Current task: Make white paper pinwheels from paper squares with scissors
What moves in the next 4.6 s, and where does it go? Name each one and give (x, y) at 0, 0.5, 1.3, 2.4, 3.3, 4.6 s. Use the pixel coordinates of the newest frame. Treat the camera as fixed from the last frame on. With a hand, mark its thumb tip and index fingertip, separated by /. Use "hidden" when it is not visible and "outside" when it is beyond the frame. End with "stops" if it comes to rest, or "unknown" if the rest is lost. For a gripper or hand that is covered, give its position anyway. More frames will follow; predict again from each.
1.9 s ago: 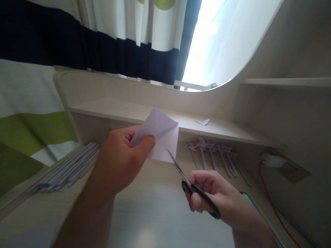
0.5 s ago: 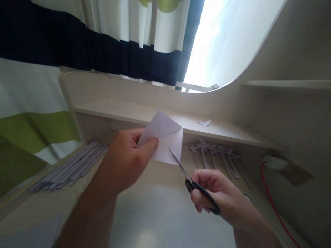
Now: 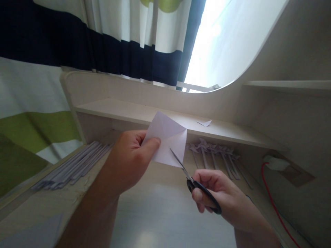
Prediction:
creased white paper square: (165, 138) (165, 140) (166, 141) (164, 132) (175, 138) (171, 136)
black-handled scissors: (192, 182) (193, 181) (193, 180) (203, 178) (197, 178) (215, 181)
left hand: (161, 139)/(155, 156) (161, 139)/(152, 160) (162, 140)/(153, 162) (158, 134)/(150, 152) (171, 141)/(161, 160) (168, 138)/(162, 149)
right hand: (186, 196)/(197, 200) (186, 195)/(197, 199) (186, 194)/(197, 198) (200, 188)/(206, 195) (191, 190)/(197, 196) (206, 198)/(217, 191)

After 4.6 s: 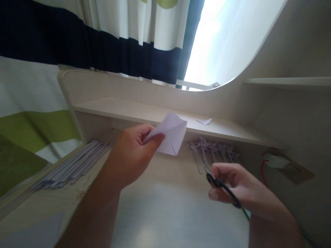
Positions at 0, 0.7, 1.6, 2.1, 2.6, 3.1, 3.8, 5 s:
creased white paper square: (169, 134) (195, 158) (167, 125) (170, 126) (170, 127) (168, 129) (165, 131) (172, 131)
black-handled scissors: (214, 179) (233, 153) (193, 179) (187, 177) (189, 176) (189, 175) (190, 177) (193, 174)
left hand: (166, 136)/(160, 147) (189, 161)/(188, 171) (159, 129)/(156, 143) (163, 129)/(160, 141) (162, 130)/(160, 144) (159, 131)/(152, 151) (161, 131)/(151, 152) (169, 139)/(157, 161)
right hand: (205, 196)/(216, 189) (206, 157)/(216, 157) (190, 201)/(189, 190) (180, 196)/(185, 189) (182, 193)/(187, 190) (183, 189)/(186, 193) (182, 193)/(193, 193) (184, 189)/(192, 189)

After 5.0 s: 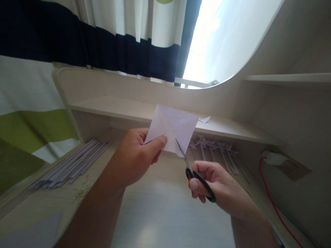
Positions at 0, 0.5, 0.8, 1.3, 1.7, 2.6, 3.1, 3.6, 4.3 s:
creased white paper square: (171, 130) (170, 130) (168, 132) (171, 135) (172, 134) (171, 134) (168, 124) (193, 170) (202, 165)
black-handled scissors: (192, 172) (192, 171) (193, 171) (192, 172) (193, 171) (194, 171) (218, 152) (236, 162) (244, 166)
left hand: (168, 137)/(156, 159) (166, 138)/(154, 158) (166, 137)/(154, 158) (169, 141)/(156, 160) (168, 140)/(155, 160) (168, 139)/(156, 159) (164, 136)/(161, 142) (183, 180)/(185, 185) (200, 176)/(187, 186)
right hand: (183, 187)/(192, 187) (184, 185)/(193, 186) (184, 185)/(194, 187) (183, 189)/(194, 188) (185, 187)/(194, 188) (185, 184)/(195, 187) (202, 161)/(207, 164) (214, 174)/(216, 167) (216, 175)/(223, 172)

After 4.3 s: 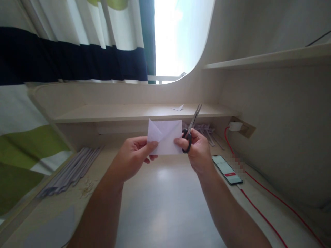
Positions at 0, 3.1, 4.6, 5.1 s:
creased white paper square: (165, 137) (141, 124) (145, 127) (148, 128)
black-handled scissors: (190, 131) (171, 160) (173, 158) (173, 156)
left hand: (162, 143)/(159, 153) (134, 130)/(130, 149) (139, 132)/(134, 149) (143, 133)/(138, 152)
right hand: (174, 140)/(181, 139) (165, 175)/(173, 174) (165, 171)/(176, 171) (164, 169)/(176, 171)

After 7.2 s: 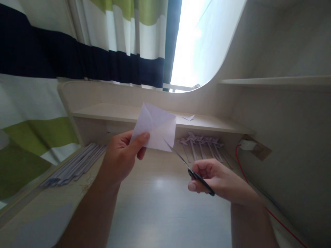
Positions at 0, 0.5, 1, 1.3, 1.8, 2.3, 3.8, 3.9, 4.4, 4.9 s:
creased white paper square: (156, 127) (175, 165) (183, 150) (183, 149) (182, 145) (155, 130) (158, 131) stops
black-handled scissors: (192, 173) (203, 151) (209, 148) (210, 149) (210, 149) (188, 163) (181, 172) stops
left hand: (149, 135)/(142, 151) (169, 162)/(161, 174) (178, 151)/(173, 156) (176, 151)/(173, 161) (174, 151)/(168, 164) (149, 135)/(144, 150) (152, 136)/(147, 151) stops
right hand: (186, 189)/(197, 186) (186, 163)/(191, 157) (188, 154)/(193, 156) (188, 157)/(190, 151) (187, 156)/(189, 151) (178, 172)/(180, 173) (172, 187)/(183, 187) (171, 186)/(183, 188) (172, 186)/(182, 187) (172, 186)/(184, 191)

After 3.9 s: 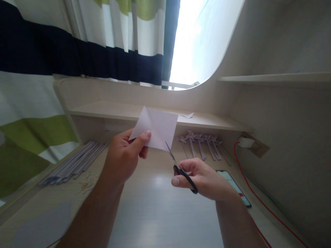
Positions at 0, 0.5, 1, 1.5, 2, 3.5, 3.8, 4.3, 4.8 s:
creased white paper square: (156, 128) (157, 128) (157, 128) (157, 128) (160, 131) (163, 134) (163, 134) (164, 133) (153, 127)
left hand: (150, 134)/(145, 148) (150, 133)/(146, 147) (150, 133)/(145, 148) (149, 134)/(145, 148) (153, 136)/(147, 151) (158, 138)/(152, 153) (157, 137)/(151, 153) (158, 137)/(152, 153) (148, 134)/(144, 145)
right hand: (170, 183)/(181, 184) (171, 183)/(181, 184) (170, 183)/(182, 188) (170, 182)/(182, 188) (170, 180)/(182, 187) (170, 176)/(183, 184) (170, 175)/(183, 183) (169, 175)/(182, 182) (172, 180)/(183, 182)

